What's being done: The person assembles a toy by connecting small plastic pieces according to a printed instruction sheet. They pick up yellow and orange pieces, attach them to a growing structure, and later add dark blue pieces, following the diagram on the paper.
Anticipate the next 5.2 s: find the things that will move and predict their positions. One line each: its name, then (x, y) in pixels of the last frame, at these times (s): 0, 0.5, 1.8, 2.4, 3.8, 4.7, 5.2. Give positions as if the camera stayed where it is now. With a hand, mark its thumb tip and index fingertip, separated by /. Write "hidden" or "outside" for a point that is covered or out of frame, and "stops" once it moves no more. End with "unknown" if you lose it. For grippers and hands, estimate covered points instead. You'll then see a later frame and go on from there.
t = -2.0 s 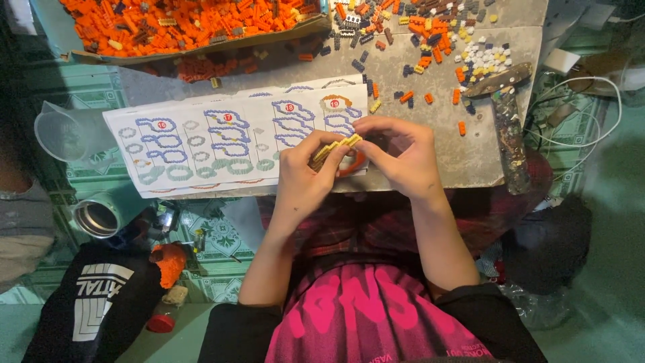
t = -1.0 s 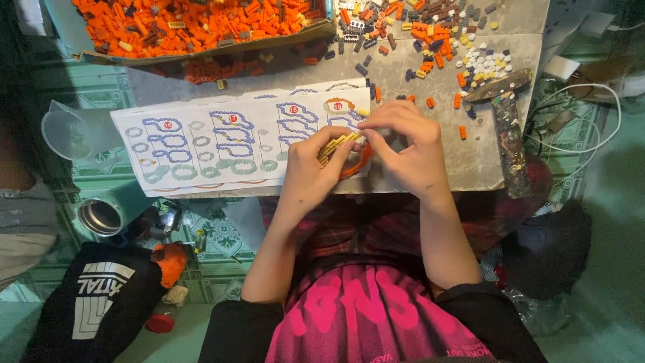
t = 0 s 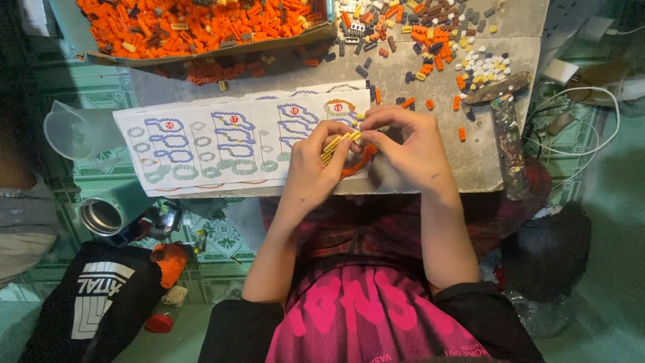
yellow and orange brick assembly: (347, 149) (349, 147) (330, 146) (336, 151) (334, 151) (340, 146) (334, 148)
left hand: (350, 141)/(353, 137) (351, 138)/(348, 134) (332, 139)/(335, 124) (345, 147)/(343, 136) (343, 148)/(335, 121) (335, 147)/(335, 136) (338, 147)/(339, 134)
right hand: (362, 137)/(363, 130) (369, 134)/(367, 128) (344, 145)/(347, 133) (349, 136)/(345, 131) (353, 136)/(349, 136) (354, 139)/(351, 139) (344, 138)/(340, 132)

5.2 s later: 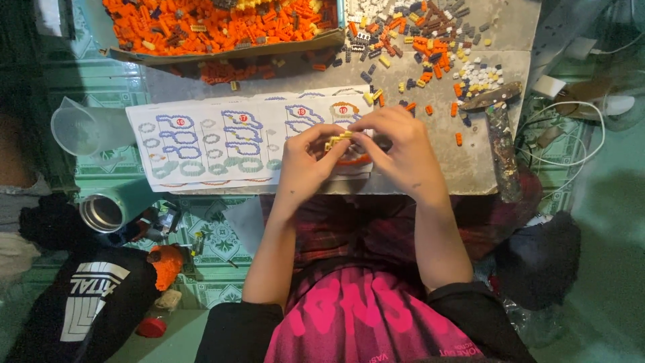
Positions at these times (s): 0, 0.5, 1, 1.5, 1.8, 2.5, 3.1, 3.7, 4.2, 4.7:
right hand: (355, 135)/(350, 130) (358, 128)/(354, 116) (357, 146)/(349, 143) (355, 136)/(351, 134) (359, 139)/(354, 136) (353, 129)/(353, 127) (357, 139)/(357, 132) (356, 132)/(352, 127) (368, 121)/(366, 115) (360, 134)/(356, 133)

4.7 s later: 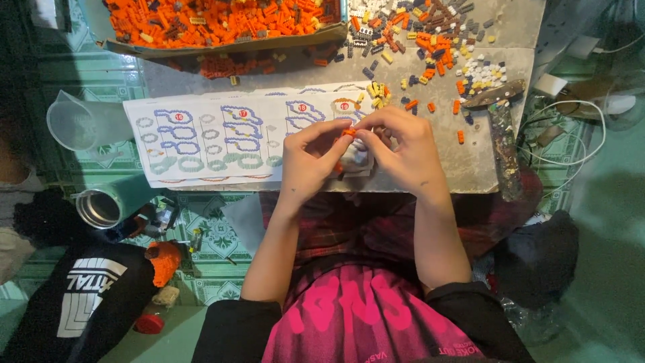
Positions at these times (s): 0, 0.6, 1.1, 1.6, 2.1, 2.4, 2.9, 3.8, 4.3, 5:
left hand: (354, 141)/(352, 125) (352, 133)/(351, 121) (348, 137)/(345, 113) (350, 138)/(348, 122) (341, 134)/(339, 119) (354, 139)/(351, 119) (354, 140)/(354, 125) (352, 135)/(350, 118) (350, 139)/(349, 118) (349, 132)/(348, 118)
right hand: (360, 131)/(357, 130) (364, 136)/(361, 131) (358, 128)/(353, 122) (362, 131)/(358, 125) (371, 119)/(367, 106) (357, 131)/(357, 117) (361, 134)/(363, 124) (354, 130)/(354, 117) (361, 130)/(370, 115) (359, 134)/(359, 126)

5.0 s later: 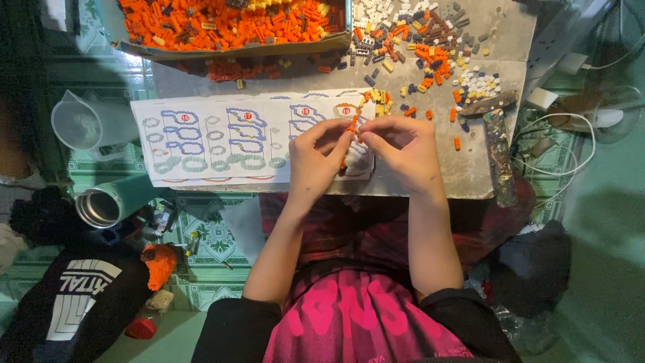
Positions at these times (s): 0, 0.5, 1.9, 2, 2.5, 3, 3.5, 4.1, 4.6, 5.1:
left hand: (351, 135)/(351, 122) (355, 141)/(353, 123) (357, 140)/(355, 128) (355, 140)/(355, 129) (356, 140)/(351, 124) (353, 142)/(353, 124) (357, 146)/(360, 137) (351, 142)/(351, 116) (357, 143)/(354, 131) (348, 139)/(353, 129)
right hand: (361, 137)/(361, 130) (356, 131)/(354, 119) (366, 122)/(365, 119) (364, 123)/(363, 119) (361, 124)/(359, 114) (353, 138)/(352, 128) (361, 141)/(361, 134) (356, 129)/(353, 125) (359, 138)/(361, 136) (362, 146)/(363, 145)

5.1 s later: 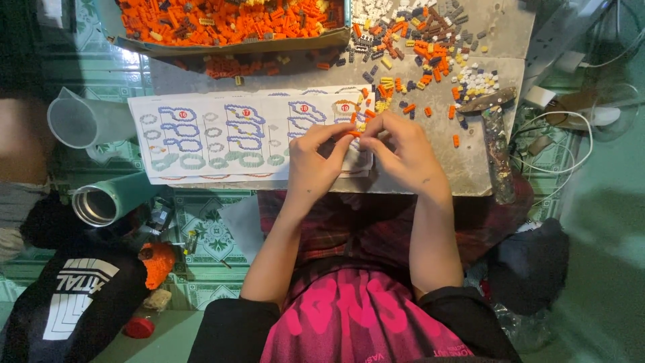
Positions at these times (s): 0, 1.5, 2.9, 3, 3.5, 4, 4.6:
yellow and orange brick assembly: (354, 134) (348, 133) (347, 133) (348, 132) (341, 129) (345, 130) (348, 131)
left hand: (349, 137)/(354, 127) (354, 137)/(350, 125) (350, 142)/(347, 123) (350, 139)/(347, 122) (343, 134)/(339, 121) (348, 135)/(344, 125) (348, 134)/(346, 120)
right hand: (363, 144)/(364, 143) (355, 155)/(353, 148) (354, 137)/(353, 131) (357, 133)/(354, 129) (369, 124)/(366, 109) (353, 139)/(356, 131) (352, 134)/(350, 124)

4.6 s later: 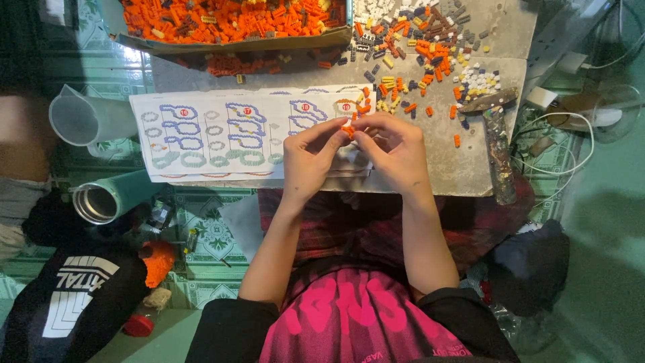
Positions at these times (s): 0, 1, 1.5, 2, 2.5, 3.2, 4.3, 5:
yellow and orange brick assembly: (349, 130) (349, 134) (357, 146) (362, 145) (368, 155) (365, 161) (362, 161) hidden
bunch of loose yellow and orange bricks: (375, 101) (375, 101) (375, 101) (375, 101) (375, 101) (375, 101) (375, 101) (393, 98)
left hand: (349, 133)/(347, 118) (350, 140)/(347, 128) (360, 151)/(356, 141) (360, 146)/(361, 137) (372, 159)/(365, 154) (364, 167)/(363, 162) (354, 169)/(355, 165) (323, 142)/(317, 117)
right hand: (353, 132)/(351, 123) (355, 134)/(353, 132) (361, 145)/(360, 144) (365, 144)/(363, 144) (370, 151)/(366, 152) (366, 163)/(367, 157) (370, 165)/(369, 164) (336, 195)/(332, 131)

